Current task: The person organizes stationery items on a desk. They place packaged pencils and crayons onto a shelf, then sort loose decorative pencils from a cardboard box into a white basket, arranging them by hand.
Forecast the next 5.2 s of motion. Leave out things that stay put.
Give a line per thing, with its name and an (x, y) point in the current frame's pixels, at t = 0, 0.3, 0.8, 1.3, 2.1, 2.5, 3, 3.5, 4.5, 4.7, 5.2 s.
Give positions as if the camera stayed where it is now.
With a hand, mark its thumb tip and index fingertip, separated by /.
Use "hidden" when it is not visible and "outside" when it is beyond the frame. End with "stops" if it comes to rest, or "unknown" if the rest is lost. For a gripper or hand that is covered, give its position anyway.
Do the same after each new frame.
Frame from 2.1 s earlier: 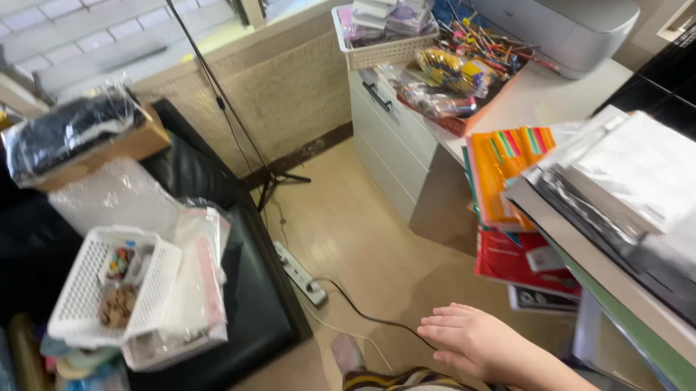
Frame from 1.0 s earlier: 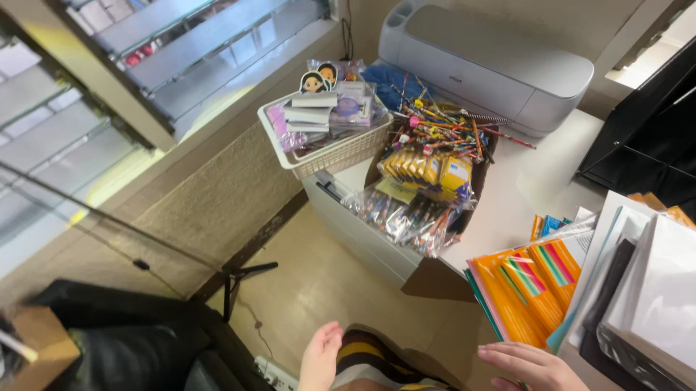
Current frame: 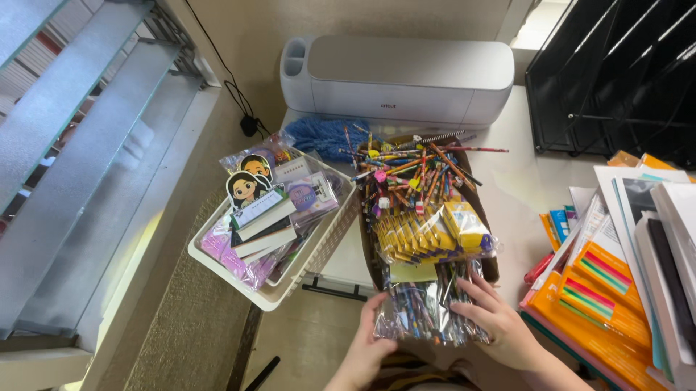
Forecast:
clear bag of pencils labeled 50 pcs: (428, 302) (435, 301) (467, 338) (553, 346) outside outside outside outside outside outside outside
left hand: (394, 352)/(389, 303) (387, 291)/(423, 302) (419, 304)/(447, 310) (501, 333)/(521, 321) outside outside/(673, 264) outside outside outside outside (624, 352)/(670, 345)
right hand: (465, 339)/(453, 314) (492, 333)/(467, 322) outside outside outside outside outside outside outside outside outside

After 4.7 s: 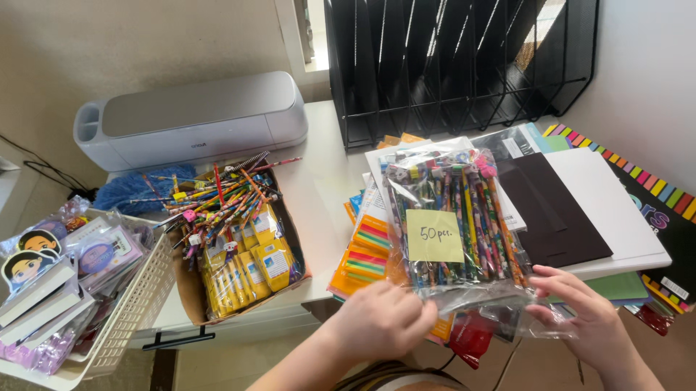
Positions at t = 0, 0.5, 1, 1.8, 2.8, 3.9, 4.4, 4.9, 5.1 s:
clear bag of pencils labeled 50 pcs: (451, 226) (449, 229) (449, 229) (447, 226) (443, 225) (461, 192) (465, 203) (453, 205) (465, 204)
left hand: (426, 315)/(428, 314) (383, 304)/(387, 287) (403, 311)/(399, 304) (415, 274)/(406, 274) (397, 254)/(399, 275) (460, 255)/(441, 212) (355, 318)/(348, 293) (226, 282)/(210, 276) (237, 284)/(210, 274)
right hand: (532, 319)/(533, 289) (541, 304)/(528, 288) (535, 314)/(532, 308) (540, 257)/(528, 264) (511, 246)/(514, 262) (463, 237)/(471, 199) (467, 235)/(476, 200) (366, 260)/(362, 227) (274, 272)/(276, 248)

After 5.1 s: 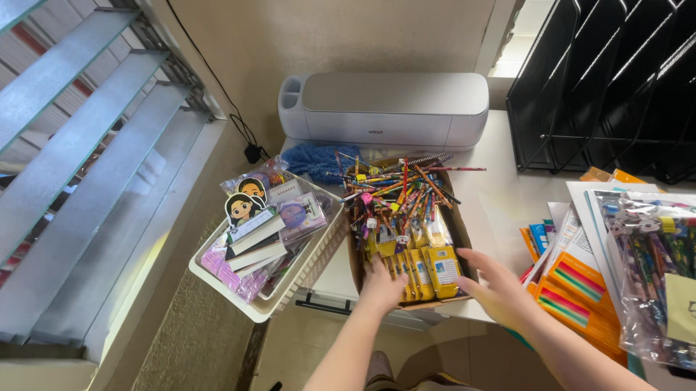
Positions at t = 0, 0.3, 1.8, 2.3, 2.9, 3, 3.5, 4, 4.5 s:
clear bag of yellow crayon boxes: (413, 266) (414, 265) (496, 308) (537, 323) outside outside outside outside outside
left hand: (406, 279)/(375, 259) (413, 291)/(377, 262) (470, 296)/(508, 295) (456, 306)/(481, 320) outside (686, 369)/outside outside outside/(671, 241) outside/(659, 276)
right hand: (466, 284)/(464, 258) (429, 254)/(447, 244) (648, 359)/(650, 289) (686, 389)/(609, 344) outside outside outside outside outside

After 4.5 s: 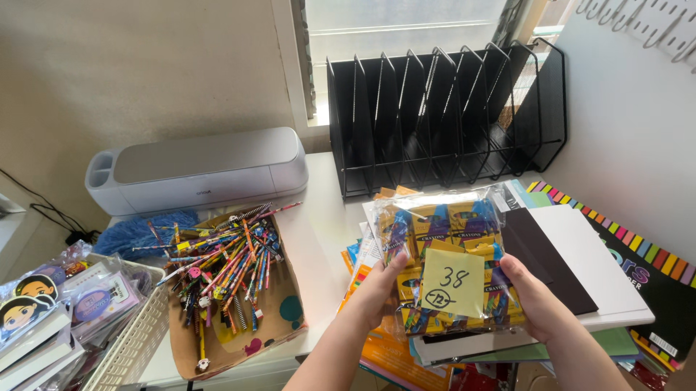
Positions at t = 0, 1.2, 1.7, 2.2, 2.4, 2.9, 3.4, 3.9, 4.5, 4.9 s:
clear bag of yellow crayon boxes: (448, 264) outside outside outside outside outside outside outside outside outside
left hand: (406, 258)/(405, 267) outside outside outside outside outside outside outside outside outside
right hand: (505, 263)/(483, 264) outside outside outside outside outside outside outside outside outside

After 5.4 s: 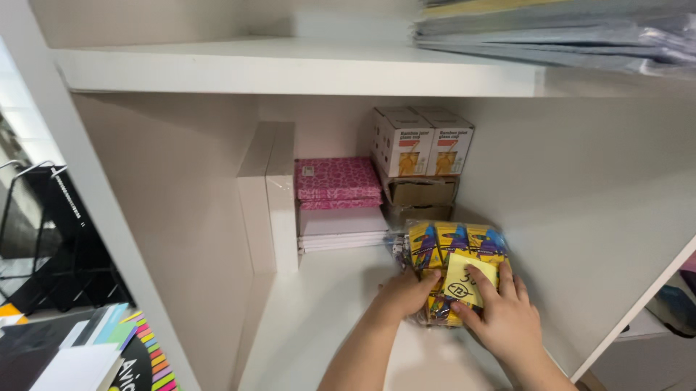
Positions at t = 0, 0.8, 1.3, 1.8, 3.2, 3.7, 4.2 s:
clear bag of pencils labeled 50 pcs: (398, 244) (395, 243) (395, 243) (395, 243) (443, 302) (299, 297) (291, 294)
clear bag of yellow crayon boxes: (455, 269) (448, 266) (433, 307) (286, 343) (315, 384) stops
left hand: (441, 275)/(417, 277) (442, 276)/(424, 261) (422, 303)/(403, 289) (314, 327)/(286, 294) (443, 310)/(423, 316) (288, 327)/(245, 295) (333, 338)/(303, 302)
right hand: (456, 308)/(474, 272) (479, 283)/(503, 263) (455, 334)/(482, 290) (322, 358)/(339, 306) (467, 310)/(466, 309) (323, 300)/(337, 288) (323, 287)/(328, 289)

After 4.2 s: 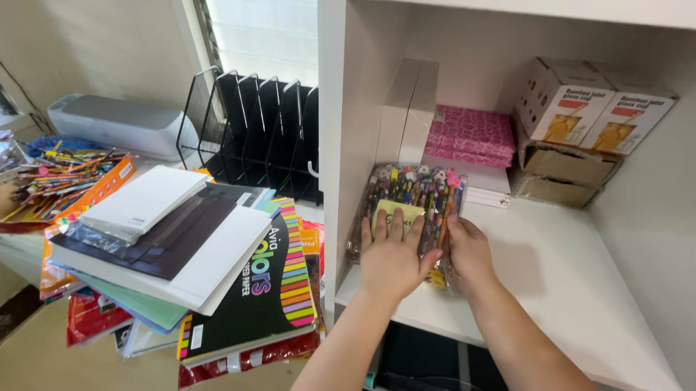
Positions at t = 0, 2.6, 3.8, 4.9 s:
cardboard box of loose decorative pencils: (63, 190) (63, 190) (63, 190) (16, 211)
right hand: (442, 215)/(442, 220) (252, 338)/(259, 312) (20, 270)/(18, 266) (16, 238)/(27, 226)

